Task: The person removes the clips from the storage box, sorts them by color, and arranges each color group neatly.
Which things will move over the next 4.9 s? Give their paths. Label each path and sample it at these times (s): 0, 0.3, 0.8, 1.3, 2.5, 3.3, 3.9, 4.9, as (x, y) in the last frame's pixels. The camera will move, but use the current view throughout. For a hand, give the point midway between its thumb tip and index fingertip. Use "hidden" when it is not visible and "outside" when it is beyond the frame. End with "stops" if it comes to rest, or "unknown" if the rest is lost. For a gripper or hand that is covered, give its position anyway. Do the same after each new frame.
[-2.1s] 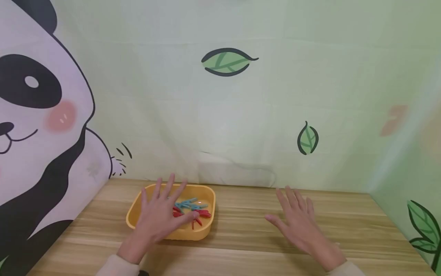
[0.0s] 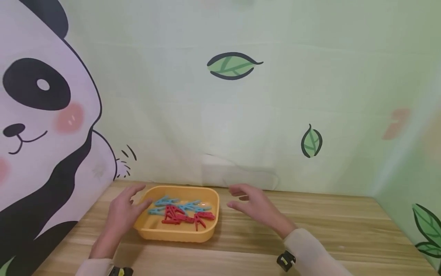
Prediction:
red plastic clip: (206, 216) (206, 216) (206, 216) (206, 216) (201, 214) (203, 199) (227, 191) (241, 190)
left hand: (151, 188) (147, 193) (145, 196) stops
right hand: (224, 191) (218, 192) (210, 194) (202, 200) (200, 209) (201, 193) (225, 185) (239, 183)

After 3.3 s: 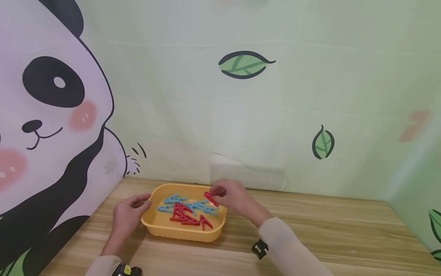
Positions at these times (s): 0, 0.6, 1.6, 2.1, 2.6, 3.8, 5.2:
red plastic clip: (212, 199) (236, 191) (249, 190) (248, 198) (249, 203) stops
right hand: (209, 192) (234, 185) (248, 183) (247, 190) (249, 195) (246, 200) (238, 184)

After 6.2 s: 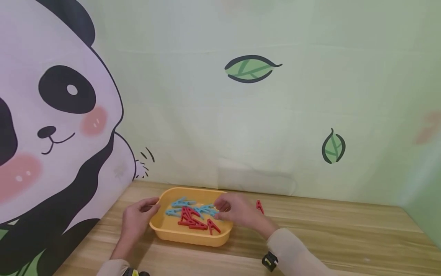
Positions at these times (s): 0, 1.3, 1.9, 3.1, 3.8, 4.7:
red plastic clip: (213, 226) (208, 224) (207, 217) (244, 201) (258, 197) (270, 203)
right hand: (212, 206) (204, 220) (204, 215) (239, 195) (253, 194) (263, 198)

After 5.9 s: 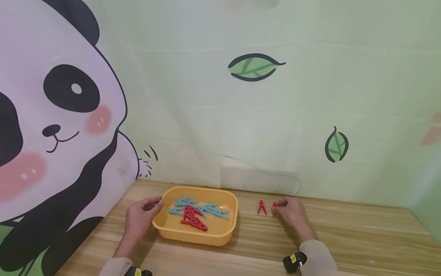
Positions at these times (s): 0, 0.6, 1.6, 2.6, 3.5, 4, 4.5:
red plastic clip: (199, 225) (199, 225) (199, 225) (199, 225) (198, 222) (200, 216) (212, 211)
right hand: (268, 203) (268, 202) (245, 190) (202, 210) (197, 216) (201, 213) (210, 207)

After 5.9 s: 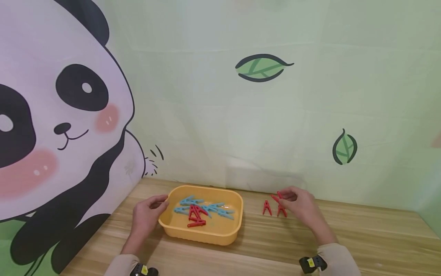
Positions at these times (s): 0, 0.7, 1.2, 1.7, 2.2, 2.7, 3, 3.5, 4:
red plastic clip: (278, 199) (297, 209) (299, 216) (296, 214) stops
right hand: (272, 194) (289, 201) (291, 202) (292, 205) (290, 206) (291, 208) (289, 208) (288, 208) (292, 202)

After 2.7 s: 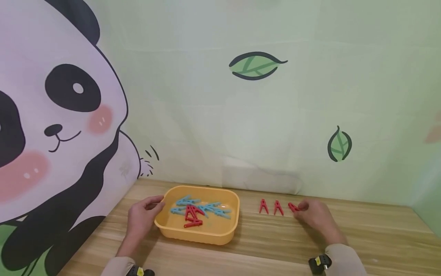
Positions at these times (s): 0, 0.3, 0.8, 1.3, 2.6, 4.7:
right hand: (288, 206) (285, 206) (284, 206) (288, 200) (217, 199) (196, 210)

